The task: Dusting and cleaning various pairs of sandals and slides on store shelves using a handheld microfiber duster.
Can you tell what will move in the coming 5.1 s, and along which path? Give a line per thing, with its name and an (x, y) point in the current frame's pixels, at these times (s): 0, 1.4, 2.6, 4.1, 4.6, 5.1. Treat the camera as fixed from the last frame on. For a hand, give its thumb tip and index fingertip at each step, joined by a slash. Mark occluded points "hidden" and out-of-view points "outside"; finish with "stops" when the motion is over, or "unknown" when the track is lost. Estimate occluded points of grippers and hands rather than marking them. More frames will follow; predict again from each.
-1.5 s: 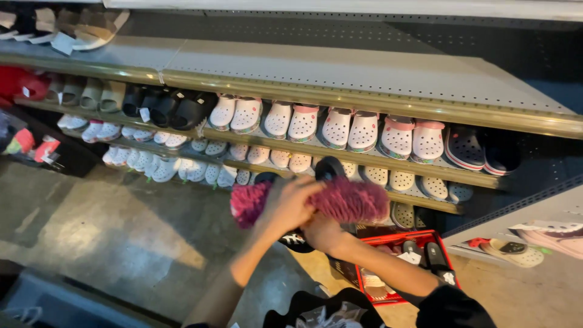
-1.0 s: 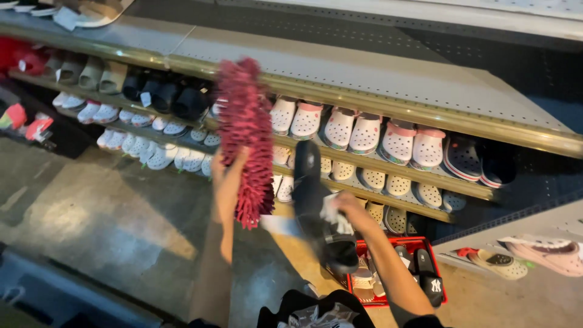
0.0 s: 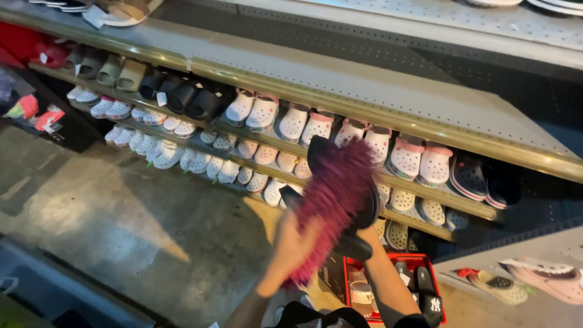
magenta microfiber duster: (328, 205) (159, 220) (119, 98) (133, 84) (174, 162) (267, 217)
pair of black NY slides: (346, 205) (153, 152) (141, 52) (174, 21) stops
left hand: (320, 219)/(314, 206) (143, 214)/(165, 199) (115, 88)/(126, 88) (128, 88)/(132, 74) (170, 168)/(179, 151) (265, 226)/(273, 220)
right hand: (352, 181)/(343, 179) (174, 171)/(181, 132) (143, 66)/(157, 47) (145, 98)/(163, 86) (174, 187)/(190, 185) (205, 272)/(207, 272)

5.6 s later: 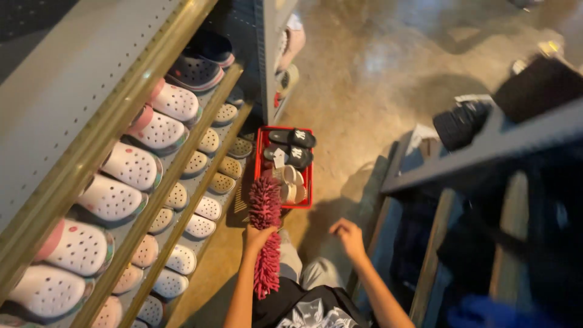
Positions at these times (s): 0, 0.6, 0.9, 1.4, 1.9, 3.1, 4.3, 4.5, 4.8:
magenta microfiber duster: (266, 230) (308, 219) (298, 207) (311, 215) (291, 181) (308, 195) (285, 165) (310, 132) (305, 131)
pair of beige and white NY slides: (288, 184) (288, 184) (295, 182) (297, 177) (288, 128) (311, 137) (308, 124) (322, 135) (341, 164)
left hand: (276, 228)/(267, 222) (292, 214)/(298, 211) (284, 201)/(289, 195) (308, 207)/(300, 210) (310, 182)/(283, 180) (317, 168)/(265, 198) (323, 194)/(292, 182) (331, 194)/(289, 178) (308, 185)/(284, 163)
right hand: (339, 232)/(332, 231) (315, 190)/(313, 192) (303, 188)/(301, 189) (321, 186)/(312, 192) (337, 143)/(328, 171) (310, 137)/(300, 142) (307, 145)/(308, 142) (339, 158)/(320, 165) (337, 168)/(326, 169)

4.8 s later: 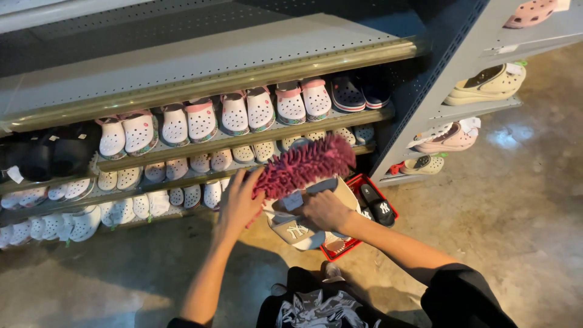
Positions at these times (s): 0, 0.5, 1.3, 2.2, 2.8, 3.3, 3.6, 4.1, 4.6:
magenta microfiber duster: (296, 170) (234, 144) (253, 151) (264, 151) (166, 230) (99, 270) (45, 285) (0, 261) outside
pair of beige and white NY slides: (310, 216) (308, 206) (327, 159) (332, 175) (248, 149) (152, 195) (75, 207) outside outside
left hand: (264, 195)/(265, 171) (236, 177)/(227, 166) (257, 178)/(256, 172) (255, 197)/(255, 190) (185, 248)/(194, 228) (152, 272)/(150, 259) (102, 276)/(90, 269) (11, 252)/(43, 227) outside
right hand: (309, 218)/(305, 211) (314, 222)/(311, 206) (326, 204)/(322, 187) (345, 154)/(332, 151) (251, 151)/(249, 147) (171, 210)/(165, 195) (102, 226)/(99, 213) outside/(3, 187) outside

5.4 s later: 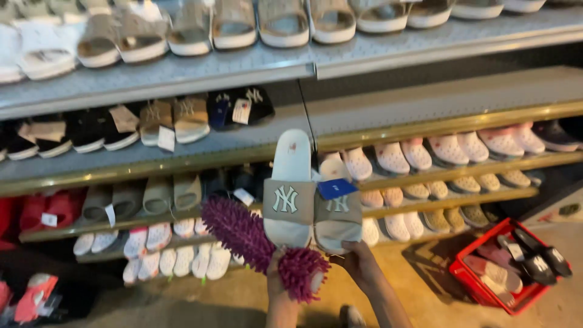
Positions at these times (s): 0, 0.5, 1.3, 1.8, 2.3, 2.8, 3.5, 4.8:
magenta microfiber duster: (260, 246) (257, 193) (327, 155) (319, 122) (312, 130) (326, 132) (391, 187) (526, 262)
pair of beige and white NY slides: (312, 199) (301, 151) (306, 126) (294, 120) (306, 130) (289, 114) stops
left hand: (280, 247)/(289, 246) (276, 185)/(285, 186) (305, 166)/(292, 144) (296, 140)/(296, 120) (294, 137)/(294, 117) (304, 154)/(299, 124) (378, 214)/(371, 205) (528, 256)/(533, 260)
right hand: (347, 243)/(338, 233) (333, 182)/(328, 174) (340, 157)/(344, 144) (335, 136)/(333, 130) (329, 131)/(327, 112) (337, 134)/(336, 124) (480, 250)/(480, 246) outside

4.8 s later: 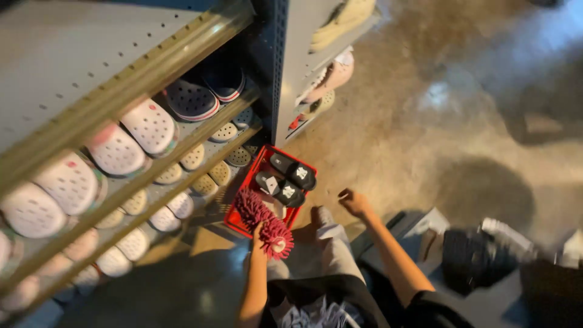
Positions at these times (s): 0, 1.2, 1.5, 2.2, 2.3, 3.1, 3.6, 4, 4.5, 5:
magenta microfiber duster: (263, 222) (307, 181) (311, 181) (289, 208) (289, 212) (280, 176) (391, 161) (372, 167) (317, 217) (293, 213)
pair of black NY slides: (286, 180) (310, 157) (307, 146) (264, 158) (259, 155) (294, 151) (275, 143) (277, 136) (295, 116) (287, 109)
left hand: (263, 214)/(270, 214) (329, 182)/(321, 186) (340, 186)/(323, 187) (342, 204)/(324, 200) (349, 199)/(336, 196) (309, 229)/(273, 236) (387, 223)/(361, 207) (368, 223)/(347, 209) (330, 248)/(318, 244) (339, 239)/(331, 235)
right hand: (340, 201)/(340, 195) (342, 169)/(341, 171) (348, 152)/(334, 158) (332, 179)/(329, 182) (333, 176)/(331, 174) (350, 127)/(337, 122) (344, 137)/(338, 130) (351, 130)/(336, 124) (368, 101)/(349, 88) (349, 119)/(346, 137)

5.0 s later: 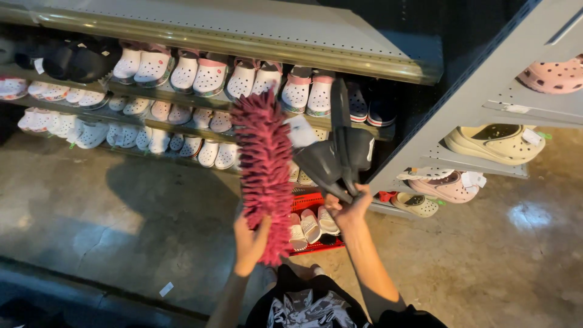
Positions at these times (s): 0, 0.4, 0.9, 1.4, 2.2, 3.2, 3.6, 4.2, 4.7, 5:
magenta microfiber duster: (264, 173) (314, 160) (277, 166) (274, 159) (94, 212) (17, 60) (20, 38) (55, 47) outside outside
pair of black NY slides: (335, 150) (354, 177) (342, 151) (351, 187) (204, 155) (111, 37) (84, 17) outside outside outside
left hand: (268, 216)/(267, 211) (271, 186)/(265, 171) (266, 209)/(262, 194) (259, 204)/(253, 192) (144, 214)/(121, 202) (47, 75)/(41, 68) (39, 47)/(40, 42) (22, 35)/(4, 18) (53, 10)/outside (69, 11)/outside
right hand: (358, 183)/(344, 191) (334, 205)/(336, 217) (325, 192)/(325, 203) (314, 199)/(310, 205) (196, 190)/(182, 196) (149, 81)/(143, 102) (99, 54)/(97, 74) (83, 47)/(104, 45) (80, 19)/(84, 11) (99, 19)/(99, 6)

